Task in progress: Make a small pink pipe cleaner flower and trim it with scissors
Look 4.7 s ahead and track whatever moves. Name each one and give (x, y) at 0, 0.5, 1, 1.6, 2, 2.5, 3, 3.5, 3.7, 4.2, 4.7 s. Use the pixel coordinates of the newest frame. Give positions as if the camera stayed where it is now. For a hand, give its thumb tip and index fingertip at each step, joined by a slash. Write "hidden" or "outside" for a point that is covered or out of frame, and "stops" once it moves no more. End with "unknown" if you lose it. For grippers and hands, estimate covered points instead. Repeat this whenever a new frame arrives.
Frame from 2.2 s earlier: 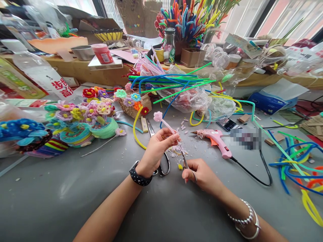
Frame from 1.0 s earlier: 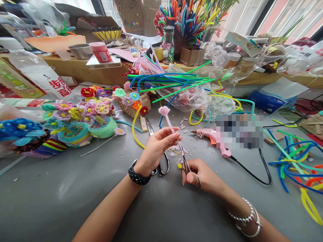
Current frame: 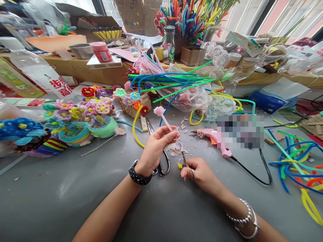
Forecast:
small silver scissors: (185, 161) (185, 161) (188, 157) (187, 161) (187, 160) (186, 161) (187, 161) (190, 157) (186, 161) (185, 164) (185, 164)
right hand: (179, 168)/(189, 178) (185, 170)/(186, 183) (186, 164)/(188, 180) (194, 174)/(187, 184) (193, 173)/(187, 184) (189, 174)/(187, 186) (182, 169)/(194, 180) (189, 165)/(190, 179) (187, 173)/(189, 182) (173, 179)/(188, 172) (173, 177)/(188, 174)

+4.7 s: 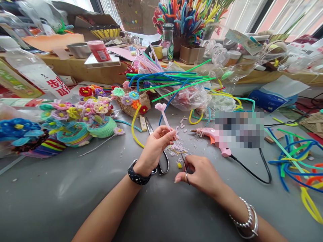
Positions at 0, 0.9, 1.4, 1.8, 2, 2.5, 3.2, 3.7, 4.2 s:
pink pipe cleaner flower: (165, 118) (159, 121) (158, 122) (159, 121) (160, 121) (164, 121) stops
right hand: (172, 177)/(187, 173) (176, 169)/(193, 172) (184, 173)/(191, 177) (182, 175)/(192, 177) (179, 174)/(195, 175) (185, 174)/(188, 181) (184, 180)/(190, 182) (177, 183)/(190, 182) (177, 183)/(191, 182)

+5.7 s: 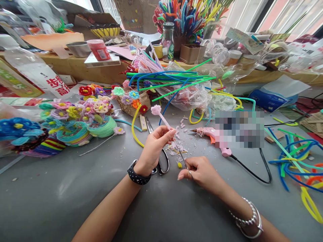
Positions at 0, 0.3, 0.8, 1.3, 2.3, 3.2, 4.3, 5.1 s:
pink pipe cleaner flower: (164, 120) (164, 119) (167, 121) (165, 121) (171, 130) (177, 133) (175, 132) (174, 131)
small silver scissors: (184, 161) (187, 159) (184, 163) (186, 158) (199, 147) (182, 163) (183, 160) (184, 160)
left hand: (175, 132)/(173, 133) (175, 132)/(173, 133) (178, 135)/(177, 136) (176, 132)/(174, 134) (172, 130)/(175, 134) (178, 134)/(181, 136) (175, 133)/(178, 135) (175, 132)/(179, 134)
right hand: (174, 175)/(196, 174) (178, 169)/(194, 176) (181, 179)/(189, 178) (176, 169)/(194, 176) (183, 158)/(187, 170) (183, 179)/(182, 184) (182, 177)/(192, 179) (179, 171)/(188, 183)

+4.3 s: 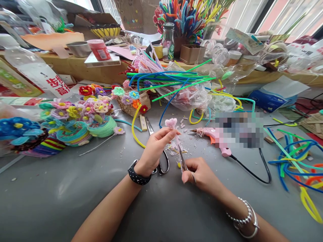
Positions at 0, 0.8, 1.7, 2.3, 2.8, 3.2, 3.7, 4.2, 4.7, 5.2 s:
pink pipe cleaner flower: (175, 132) (174, 131) (178, 135) (183, 133) (185, 134) (184, 136) (183, 138) stops
small silver scissors: (183, 160) (184, 160) (183, 159) (188, 156) stops
left hand: (175, 133)/(178, 135) (175, 132)/(179, 134) (179, 135)/(183, 138) (181, 136)/(181, 139) (190, 151)/(185, 158) (190, 153)/(181, 161) (189, 155)/(181, 163) stops
right hand: (182, 176)/(192, 179) (179, 171)/(188, 182) (186, 175)/(186, 182) (180, 164)/(193, 172) (185, 163)/(187, 174) (188, 166)/(186, 177) (189, 166)/(187, 180) (189, 164)/(188, 179) stops

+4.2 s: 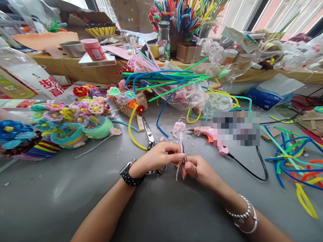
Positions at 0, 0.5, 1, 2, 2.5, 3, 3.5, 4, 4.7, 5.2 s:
pink pipe cleaner flower: (181, 138) (181, 139) (181, 139) (182, 140) (182, 141) (181, 139) (170, 125) (179, 133) (173, 127) (177, 125)
small silver scissors: (185, 156) (185, 155) (185, 155) (187, 152) (186, 152) (189, 149) (191, 152) (191, 152) (194, 149) (197, 151)
left hand: (186, 156)/(178, 165) (186, 156)/(177, 164) (187, 157)/(177, 165) (186, 157)/(176, 165) (186, 160)/(177, 167) (184, 155)/(177, 164) (173, 136)/(173, 145) (178, 141)/(179, 151) (176, 138)/(174, 146) (176, 138)/(176, 143)
right hand: (185, 164)/(186, 179) (185, 162)/(186, 178) (185, 163)/(186, 178) (187, 160)/(189, 176) (186, 159)/(189, 175) (186, 155)/(192, 173) (199, 139)/(193, 171) (203, 139)/(197, 174) (203, 139)/(199, 171) (202, 143)/(201, 165)

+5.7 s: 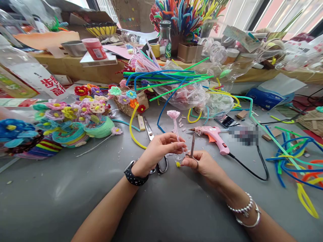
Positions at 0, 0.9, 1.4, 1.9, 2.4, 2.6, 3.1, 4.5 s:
pink pipe cleaner flower: (176, 127) (162, 126) (166, 128) (170, 131) (175, 127) (181, 127) (178, 132) (177, 137)
small silver scissors: (192, 147) (194, 146) (183, 160) (181, 161) (184, 157) (187, 154) (186, 158) (186, 159)
left hand: (185, 145)/(184, 144) (170, 129)/(169, 132) (172, 131)/(173, 134) (176, 135)/(175, 139) (176, 134)/(177, 134) (187, 150)/(183, 152) (185, 153)/(179, 161) (185, 162)/(179, 170)
right hand: (181, 160)/(187, 168) (180, 159)/(185, 167) (184, 174)/(183, 181) (182, 178)/(184, 183) (177, 170)/(192, 174) (179, 164)/(189, 172) (189, 170)/(188, 183) (188, 171)/(192, 181)

